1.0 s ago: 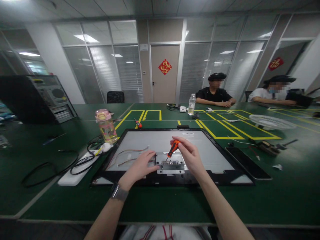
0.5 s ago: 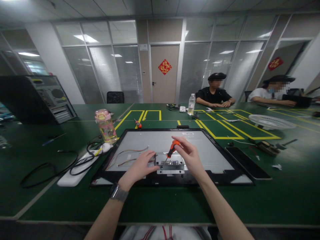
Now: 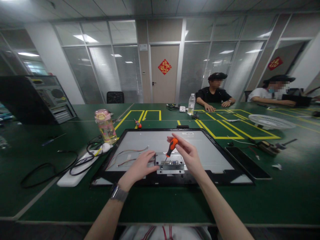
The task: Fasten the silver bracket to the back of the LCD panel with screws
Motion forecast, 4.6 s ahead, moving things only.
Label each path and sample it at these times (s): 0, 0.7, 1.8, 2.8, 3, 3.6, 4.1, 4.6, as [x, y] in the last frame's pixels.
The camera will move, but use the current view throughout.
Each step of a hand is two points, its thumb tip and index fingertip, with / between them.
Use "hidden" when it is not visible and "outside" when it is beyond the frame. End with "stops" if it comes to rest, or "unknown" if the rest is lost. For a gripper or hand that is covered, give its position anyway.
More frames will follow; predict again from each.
right hand: [176, 145]/[173, 135] [176, 144]/[172, 136] [176, 144]/[172, 136] [175, 145]/[172, 138] [176, 144]/[172, 136] [174, 146]/[172, 140] stops

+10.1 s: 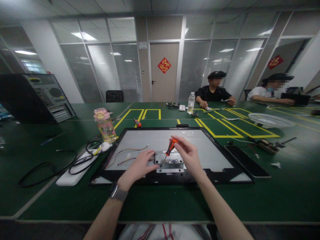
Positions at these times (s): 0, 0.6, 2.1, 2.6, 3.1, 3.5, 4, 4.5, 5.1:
orange and black screwdriver: [169, 150] [170, 150] [169, 150] [170, 151] [169, 150] [170, 150] [170, 150] [172, 147] [188, 147]
right hand: [175, 144]/[172, 138] [176, 143]/[171, 138] [175, 144]/[171, 137] [174, 145]/[171, 142] [176, 143]/[172, 137] [178, 141]/[172, 136] [176, 143]/[172, 136] [176, 142]/[176, 132] [188, 136]/[190, 131]

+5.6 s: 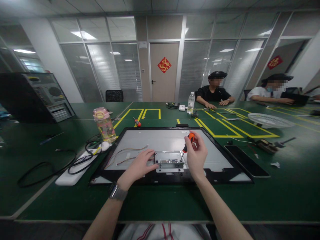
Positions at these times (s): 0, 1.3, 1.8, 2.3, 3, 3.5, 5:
right hand: [187, 138]/[189, 132] [187, 138]/[189, 133] [185, 140]/[182, 136] [185, 140]/[182, 140] [181, 141]/[180, 136] [183, 141]/[180, 134] [185, 141]/[183, 137]

